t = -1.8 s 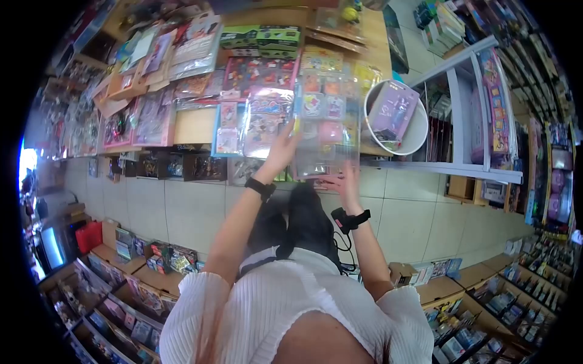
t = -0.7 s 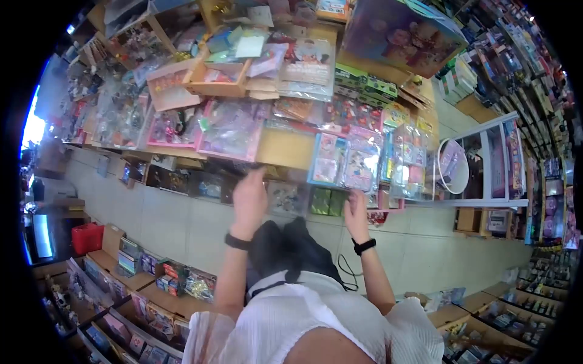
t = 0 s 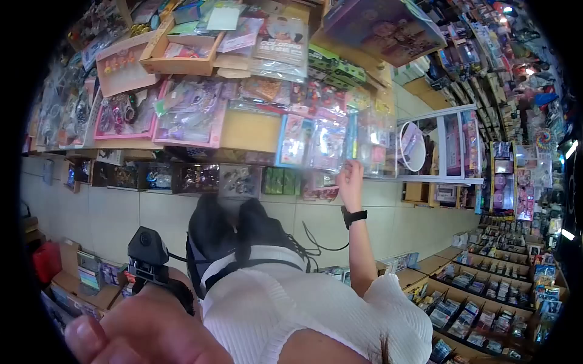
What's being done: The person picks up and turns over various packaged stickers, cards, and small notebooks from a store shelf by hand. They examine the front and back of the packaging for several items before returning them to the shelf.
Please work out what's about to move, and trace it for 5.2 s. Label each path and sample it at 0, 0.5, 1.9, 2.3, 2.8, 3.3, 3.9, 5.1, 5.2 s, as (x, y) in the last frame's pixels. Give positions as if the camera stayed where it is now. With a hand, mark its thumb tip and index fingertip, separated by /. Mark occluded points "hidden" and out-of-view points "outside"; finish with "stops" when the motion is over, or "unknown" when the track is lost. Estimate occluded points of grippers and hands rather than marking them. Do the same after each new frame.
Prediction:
small orange cartoon notebook: (264, 90) (264, 90) (255, 142) (258, 147) (264, 152) (284, 149) (338, 134) hidden hidden
purple anime girl sticker pack: hidden hidden (266, 93) (266, 93) (266, 93) (266, 93) (266, 93) (258, 91) (253, 94)
right hand: (344, 168)/(347, 158) (264, 132)/(264, 128) (274, 147)/(275, 142) (277, 152)/(275, 146) (282, 159)/(281, 153) (294, 163)/(299, 151) (349, 146)/(352, 141) (273, 103)/(273, 77) (270, 113)/(271, 81)

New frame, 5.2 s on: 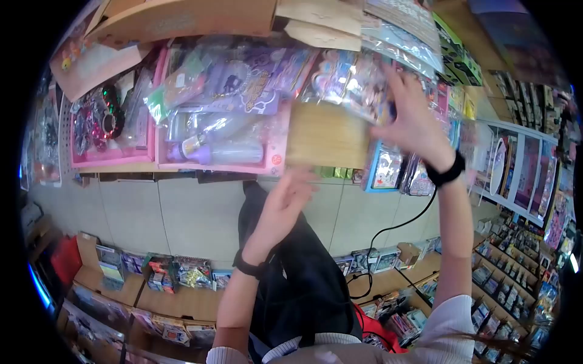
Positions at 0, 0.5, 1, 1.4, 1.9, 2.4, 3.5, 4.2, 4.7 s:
small orange cartoon notebook: hidden (447, 151) (455, 157) (462, 164) (460, 197) (452, 198) (438, 163) stops
purple anime girl sticker pack: (344, 82) (314, 161) (379, 167) (396, 168) (429, 159) stops
blue bracelet and card package: hidden (350, 61) (350, 61) (350, 61) (350, 61) (350, 61) (350, 61) (386, 107) (304, 151)
left hand: (304, 188)/(308, 165) (321, 188)/(311, 167) (382, 198)/(365, 171) (403, 195)/(386, 171) (427, 178)/(426, 150) (426, 178)/(429, 157) (286, 174)/(287, 158) (235, 173)/(240, 157) (300, 192)/(289, 172)
right hand: (377, 126)/(384, 66) (347, 210)/(374, 160) (432, 166)/(452, 159) (442, 167)/(466, 156) (449, 214)/(459, 196) (446, 213)/(455, 196) (395, 128)/(390, 121) (413, 132)/(414, 120) (347, 158)/(347, 139)

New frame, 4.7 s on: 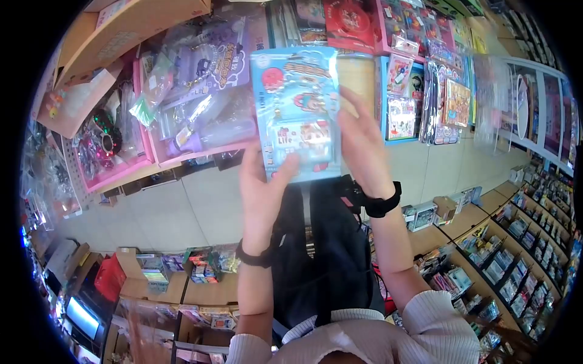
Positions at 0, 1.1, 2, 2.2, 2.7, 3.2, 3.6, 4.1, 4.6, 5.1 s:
blue bracelet and card package: (297, 114) (216, 135) (341, 108) (339, 102) (351, 97) (305, 121) (246, 139) (234, 133) stops
red packet: (348, 24) (359, 20) (540, 126) (530, 116) (522, 103) stops
left hand: (296, 158)/(282, 139) (228, 192)/(209, 174) (351, 158)/(329, 132) (351, 147)/(333, 128) (367, 146)/(349, 130) (326, 161)/(307, 150) (262, 189)/(242, 177) (244, 187)/(226, 173) stops
right hand: (340, 110)/(340, 91) (363, 36)/(355, 38) (534, 145)/(535, 143) (525, 129)/(526, 129) (524, 133)/(520, 127) (398, 84)/(385, 71) (358, 39)/(335, 56) (344, 40)/(326, 48) (360, 45)/(350, 45) (362, 13)/(347, 20)

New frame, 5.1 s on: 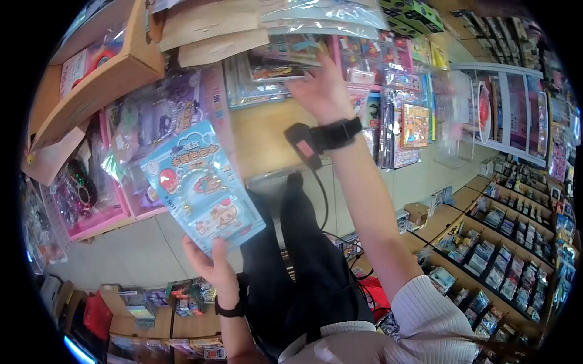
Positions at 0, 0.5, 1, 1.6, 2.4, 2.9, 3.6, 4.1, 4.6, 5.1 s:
blue bracelet and card package: (203, 188) (221, 183) (397, 68) stops
pastel PET diary sticker packs: (293, 50) (339, 100) (444, 146) (428, 133) (335, 159) (370, 129) (342, 149) (373, 133) (386, 134) (341, 144)
dark illustrated card packs: (278, 71) (326, 148) (424, 180) (409, 167) (299, 183) (296, 164) (300, 182) (306, 158) (278, 155) (294, 157)
left hand: (216, 239)/(196, 225) (230, 234)/(213, 220) (403, 96)/(388, 81) (402, 150)/(392, 125) (319, 173)/(305, 160) (293, 178)/(276, 162) (312, 184)/(304, 176) (287, 179)/(294, 169) (304, 187)/(271, 165) (318, 174)/(298, 158)
right hand: (317, 50)/(303, 56) (364, 111)/(357, 104) (455, 165)/(448, 158) (441, 149)/(435, 141) (362, 168)/(357, 149) (388, 153)/(386, 147) (366, 157)/(363, 155) (387, 152)/(387, 147) (394, 155)/(394, 150) (363, 160)/(360, 154)

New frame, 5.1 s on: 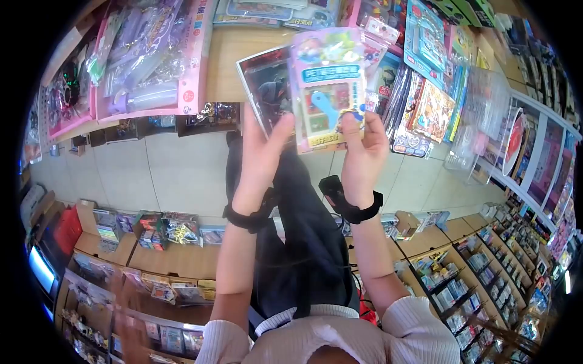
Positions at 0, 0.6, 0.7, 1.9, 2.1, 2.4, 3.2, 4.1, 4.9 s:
pastel PET diary sticker packs: (329, 89) (344, 85) (337, 79) (307, 92) (332, 81) (362, 90) (369, 87) (364, 85) (364, 85)
dark illustrated card packs: (271, 93) (263, 93) (260, 89) (249, 83) (259, 83) (252, 80) stops
pale blue and white sticker packs: outside outside outside outside outside outside outside (299, 96) (301, 129)
left hand: (287, 114)/(273, 92) (269, 111)/(256, 88) (269, 114)/(254, 92) (255, 103)/(222, 75) (253, 111)/(227, 84) (279, 55)/(259, 20) (297, 15)/outside (312, 142)/(286, 98) (275, 151)/(282, 122)
right hand: (351, 117)/(351, 111) (371, 109)/(370, 100) (363, 107)/(365, 97) (322, 110)/(333, 90) (348, 106)/(352, 91) (375, 118)/(377, 104) (381, 113)/(387, 97) (338, 110)/(322, 95) (348, 125)/(334, 124)

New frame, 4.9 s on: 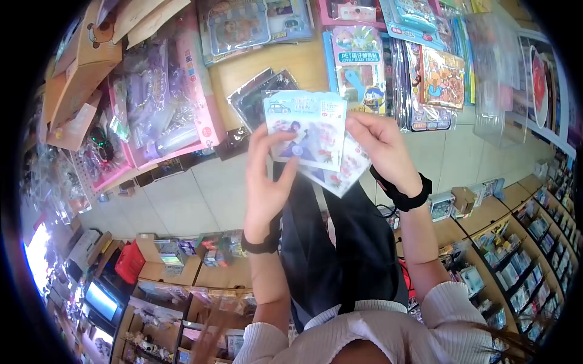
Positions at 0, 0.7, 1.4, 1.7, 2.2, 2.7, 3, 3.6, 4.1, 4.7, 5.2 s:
pale blue and white sticker packs: (308, 135) (270, 119) (186, 125) (176, 126) (190, 125) (200, 129) (198, 128) (192, 131) (197, 126) (194, 127) (190, 128)
blue panda sticker pack: (239, 23) (239, 23) (228, 23) (224, 26) (225, 103) (345, 77) (304, 62) stops
left hand: (292, 160)/(288, 134) (258, 129)/(234, 118) (178, 147)/(166, 143) (165, 150)/(158, 143) (186, 145)/(176, 133) (189, 151)/(176, 139) (186, 150)/(174, 138) (179, 152)/(169, 140) (184, 148)/(171, 133) (180, 148)/(169, 134) (178, 149)/(167, 136)
right hand: (348, 119)/(338, 121) (297, 115)/(280, 98) (235, 36)/(265, 11) (241, 26)/outside (258, 100)/(267, 82) (379, 96)/(389, 80) (315, 82)/(332, 56) (235, 54)/(253, 44) (236, 49)/(250, 48) (246, 53)/(270, 36) (251, 35)/(249, 39)

